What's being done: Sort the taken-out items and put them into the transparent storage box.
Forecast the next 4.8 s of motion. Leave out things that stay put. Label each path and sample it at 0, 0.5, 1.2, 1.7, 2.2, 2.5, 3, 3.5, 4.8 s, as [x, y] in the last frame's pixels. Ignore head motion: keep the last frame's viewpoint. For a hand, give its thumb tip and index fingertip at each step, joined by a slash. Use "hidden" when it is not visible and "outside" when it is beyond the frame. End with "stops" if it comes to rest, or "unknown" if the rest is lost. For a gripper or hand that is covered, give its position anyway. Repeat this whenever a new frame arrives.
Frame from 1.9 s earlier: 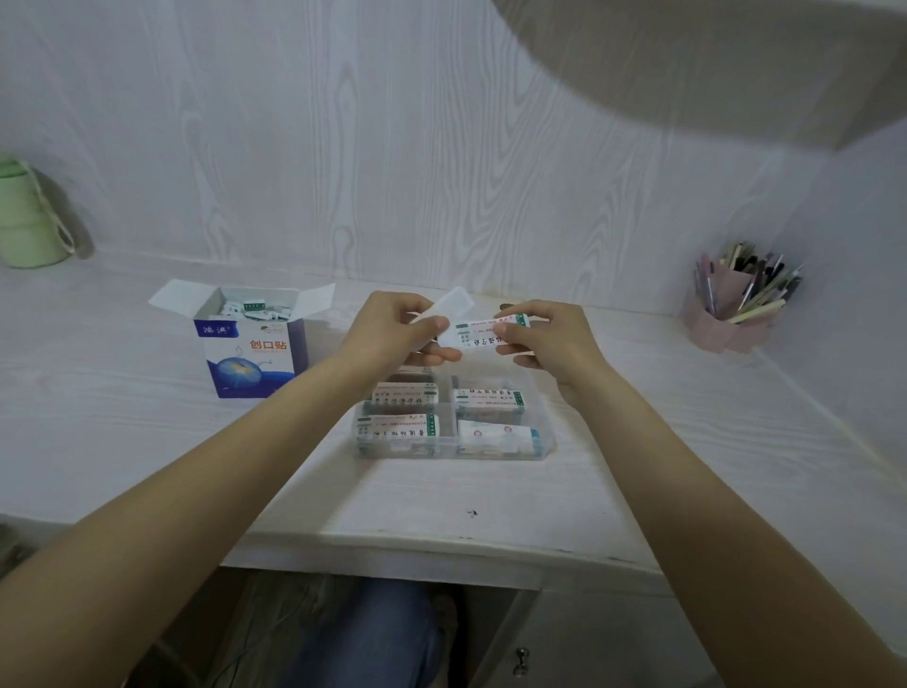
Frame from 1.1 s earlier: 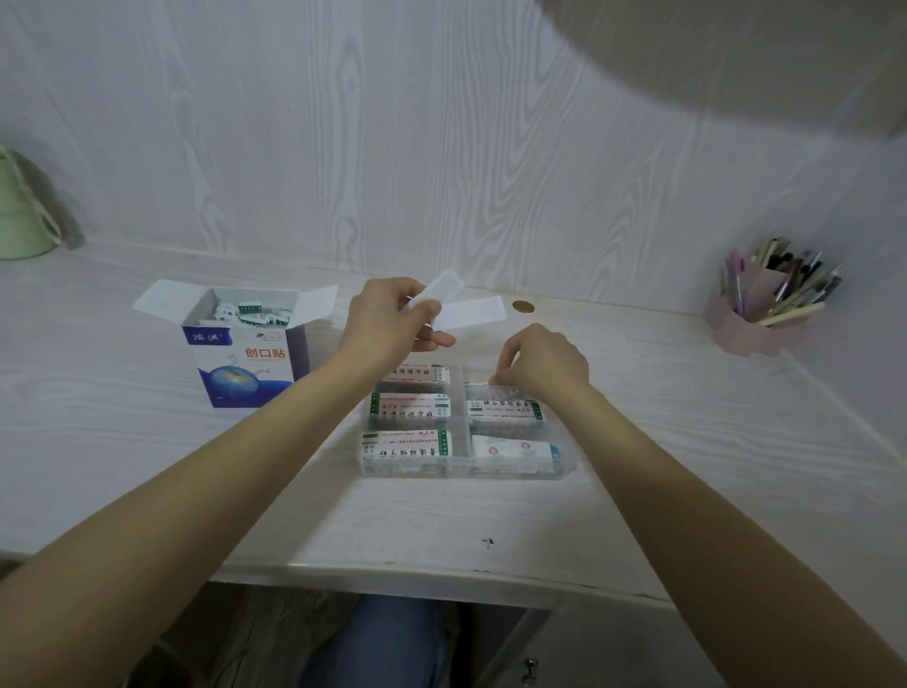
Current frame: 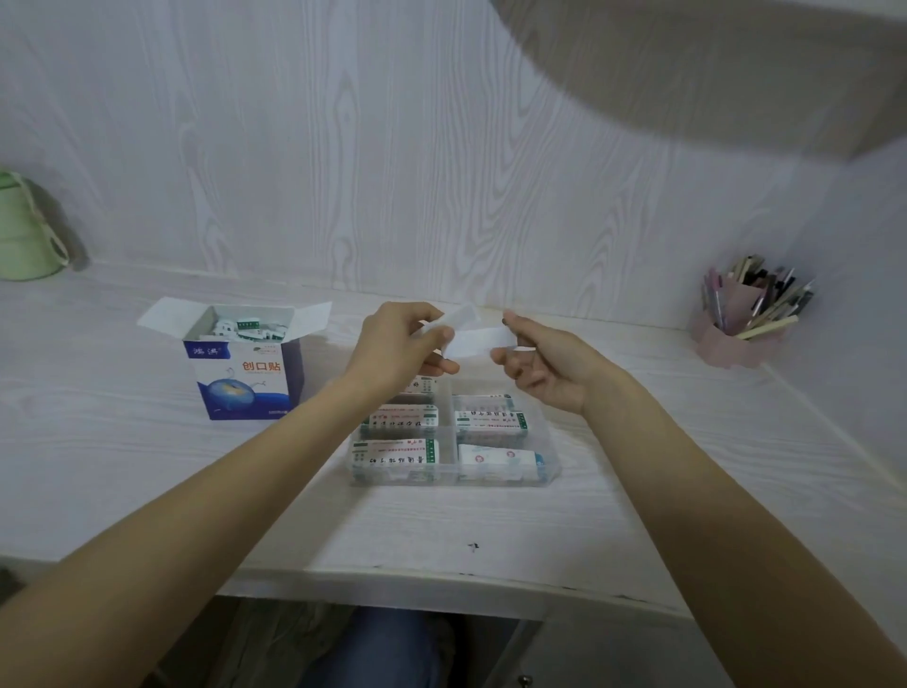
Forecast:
pair of white wrapped bandages: [465, 332] [490, 353] [484, 390] [481, 395] [477, 400] hidden hidden hidden hidden
bunch of wrapped bandages: hidden hidden hidden hidden hidden hidden hidden [243, 325] [369, 320]
left hand: [447, 327]/[455, 329] [487, 355]/[489, 342] [462, 383]/[470, 380] [460, 374]/[465, 378] [396, 307]/[416, 287] [247, 307]/[265, 288] [226, 365]/[229, 280] [229, 362]/[233, 285] [363, 301]/[393, 327]
right hand: [501, 313]/[501, 335] [495, 355]/[491, 349] [501, 383]/[499, 378] [514, 378]/[501, 372] [454, 337]/[445, 336] [319, 296]/[306, 288] [260, 334]/[258, 334] [254, 316]/[256, 325] [394, 309]/[401, 281]

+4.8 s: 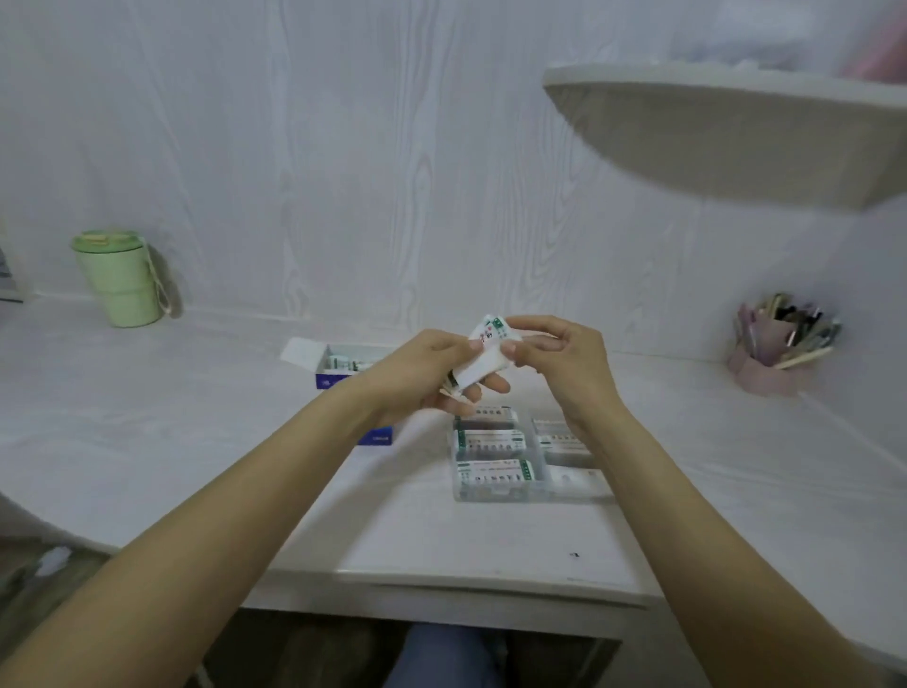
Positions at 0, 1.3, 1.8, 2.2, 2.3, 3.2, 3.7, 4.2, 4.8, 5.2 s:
bunch of wrapped bandages: [482, 355] [525, 344] [544, 357] [547, 352] [550, 351] [542, 354] [524, 359] [524, 358] [547, 361] [544, 350]
green-and-white wrapped bandage: hidden hidden [553, 371] [557, 378] [559, 378] [560, 385] [555, 422] [554, 424] [571, 421] [571, 421]
left hand: [480, 339]/[503, 360] [517, 340]/[529, 349] [552, 360]/[553, 360] [551, 360]/[559, 367] [549, 351]/[559, 367] [548, 362]/[545, 370] [529, 358]/[527, 360] [528, 359]/[528, 360] [539, 354]/[552, 369] [552, 368]/[559, 367]
right hand: [502, 345]/[505, 321] [566, 412]/[552, 414] [553, 360]/[550, 341] [562, 364]/[574, 364] [562, 369]/[572, 360] [573, 380]/[575, 376] [560, 410]/[563, 409] [551, 404]/[554, 405] [560, 365]/[564, 347] [568, 359]/[584, 368]

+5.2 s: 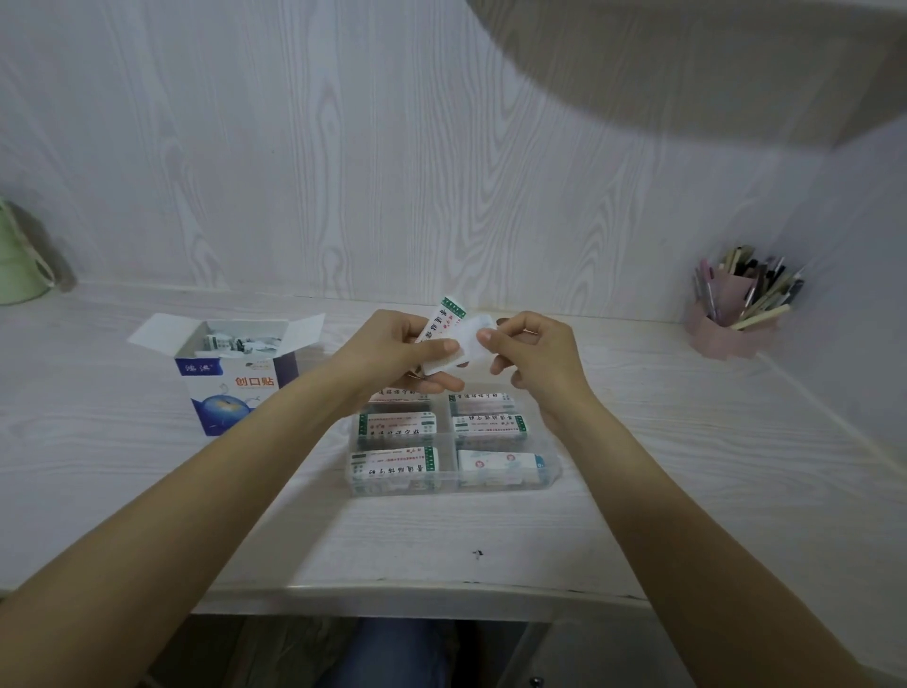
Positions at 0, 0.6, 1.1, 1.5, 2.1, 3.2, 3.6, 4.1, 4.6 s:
bunch of wrapped bandages: [441, 323] [446, 330] [426, 327] [429, 329] [476, 336] [482, 402] hidden hidden hidden
green-and-white wrapped bandage: [465, 342] [490, 366] [479, 397] [473, 402] [480, 400] hidden hidden hidden hidden
left hand: [458, 343]/[467, 342] [446, 335]/[456, 342] [427, 332]/[438, 339] [432, 333]/[442, 340] [455, 344]/[452, 338] [418, 344]/[437, 326] [250, 322]/[258, 293] [224, 391]/[236, 321] [227, 389]/[237, 329]
right hand: [480, 332]/[496, 341] [484, 355]/[488, 344] [496, 390]/[491, 383] [483, 390]/[479, 390] [491, 335]/[491, 317] [470, 348]/[466, 351] [328, 316]/[310, 314] [284, 338]/[279, 329] [268, 305]/[259, 311]

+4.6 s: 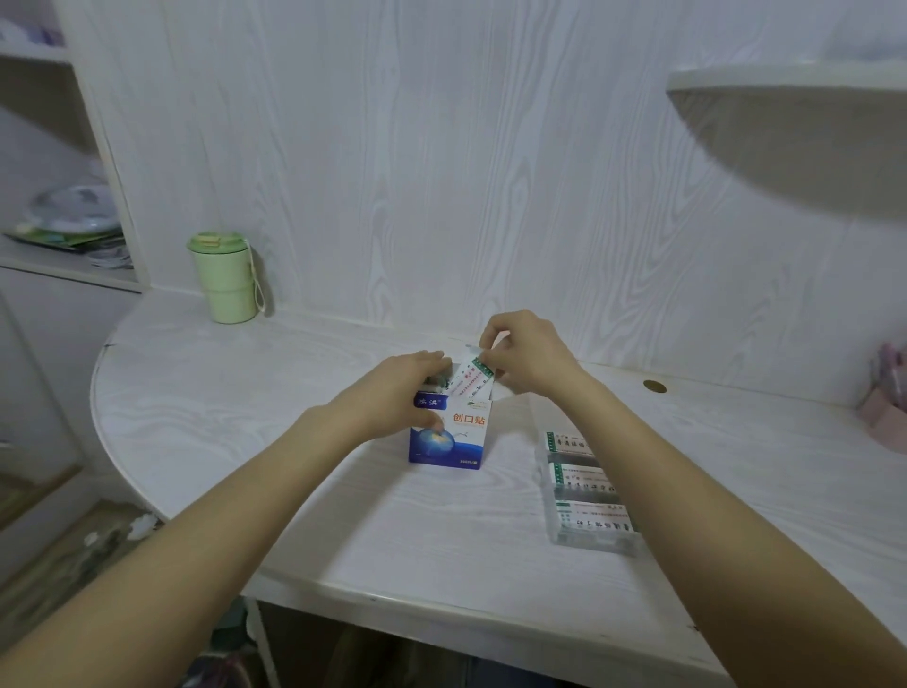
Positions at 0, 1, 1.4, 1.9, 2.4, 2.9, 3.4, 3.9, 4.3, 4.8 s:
bunch of wrapped bandages: [472, 376] [600, 373] [600, 383] [607, 374] [651, 393] [645, 398] [660, 417] [672, 435] [670, 434] [675, 441]
green-and-white wrapped bandage: hidden [601, 400] [671, 437] [655, 465] [665, 465] stops
blue-and-white wrapped bandage: hidden hidden hidden hidden [670, 426] [684, 436] [746, 467] [720, 530] [698, 538] [715, 547]
left hand: [444, 421]/[449, 369] [590, 374]/[607, 399] [587, 378]/[611, 402] [596, 371]/[613, 390] [656, 397]/[669, 410] [660, 414]/[659, 411] [667, 430]/[676, 447] [671, 445]/[680, 466] [672, 445]/[675, 466] [675, 457]/[681, 469]
right hand: [487, 351]/[485, 357] [616, 388]/[617, 368] [687, 426]/[687, 419] [664, 458]/[664, 457] [666, 412]/[669, 403] [689, 422]/[694, 388] [751, 440]/[744, 455] [734, 519]/[730, 508] [709, 525]/[715, 524] [728, 501]/[716, 506]

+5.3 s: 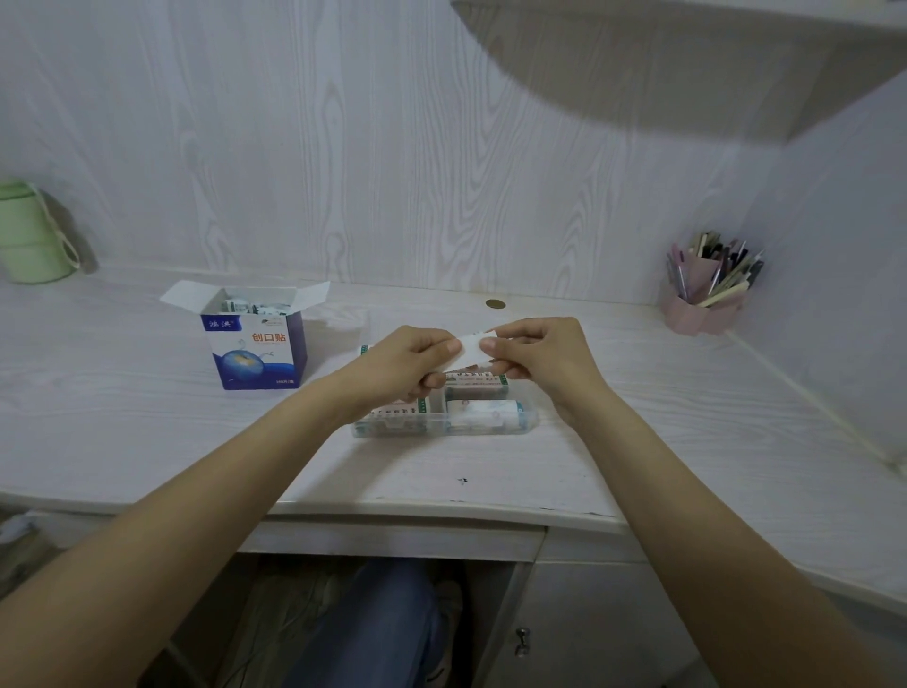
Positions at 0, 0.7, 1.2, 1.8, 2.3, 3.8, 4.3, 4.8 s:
bunch of wrapped bandages: [462, 350] [444, 328] [478, 358] [487, 366] [487, 367] [477, 367] stops
blue-and-white wrapped bandage: [473, 352] [488, 395] [477, 413] stops
left hand: [459, 340]/[459, 368] [429, 323]/[447, 347] [462, 346]/[457, 370] [471, 356]/[463, 378] [473, 354]/[462, 379] stops
right hand: [483, 345]/[489, 340] [504, 387]/[508, 380] [495, 399]/[503, 392] [508, 399]/[528, 380] [507, 386]/[524, 376] [521, 407]/[510, 399] [520, 410]/[510, 405] [508, 407]/[510, 397]

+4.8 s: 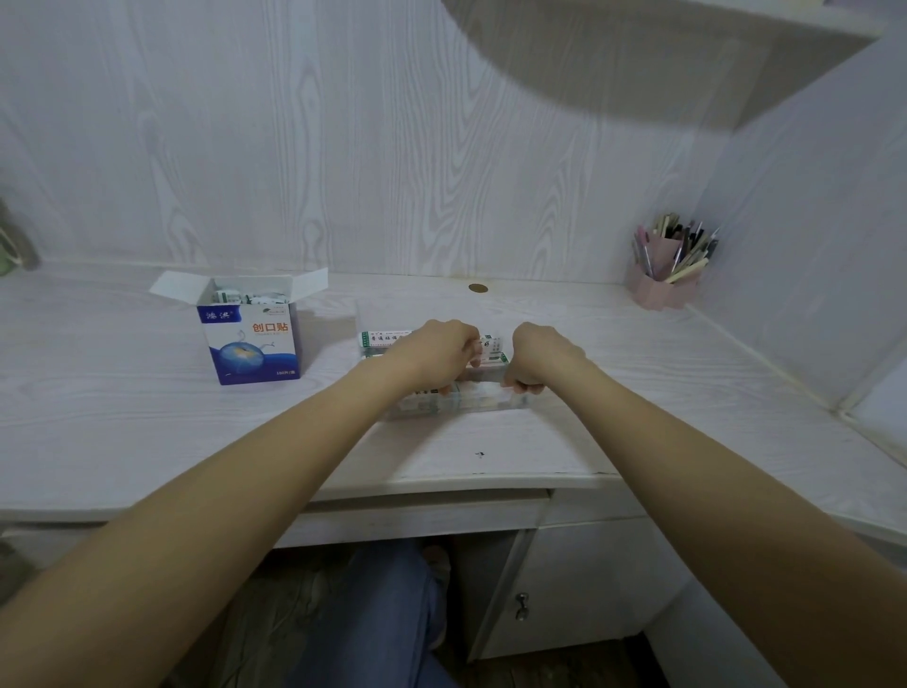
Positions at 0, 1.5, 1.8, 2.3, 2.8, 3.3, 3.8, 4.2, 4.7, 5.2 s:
bunch of wrapped bandages: [486, 348] [465, 339] stops
bunch of wrapped bandages: hidden hidden hidden hidden hidden [249, 290] [260, 254] [301, 210] [401, 276] [429, 295]
left hand: [473, 334]/[466, 359] [424, 318]/[457, 321] [382, 255]/[405, 249] [226, 300]/[225, 258] [219, 322]/[223, 271] [226, 316]/[225, 266] [262, 259]/[261, 261] [302, 221]/[302, 235] [399, 276]/[410, 270] [438, 302]/[430, 296]
right hand: [511, 384]/[515, 373] [475, 329]/[475, 337] [439, 285]/[431, 291] [278, 268]/[266, 270] [267, 291]/[272, 283] [255, 271]/[258, 276] [263, 226]/[261, 235] [292, 202]/[293, 198] [416, 275]/[414, 256] [446, 307]/[448, 282]

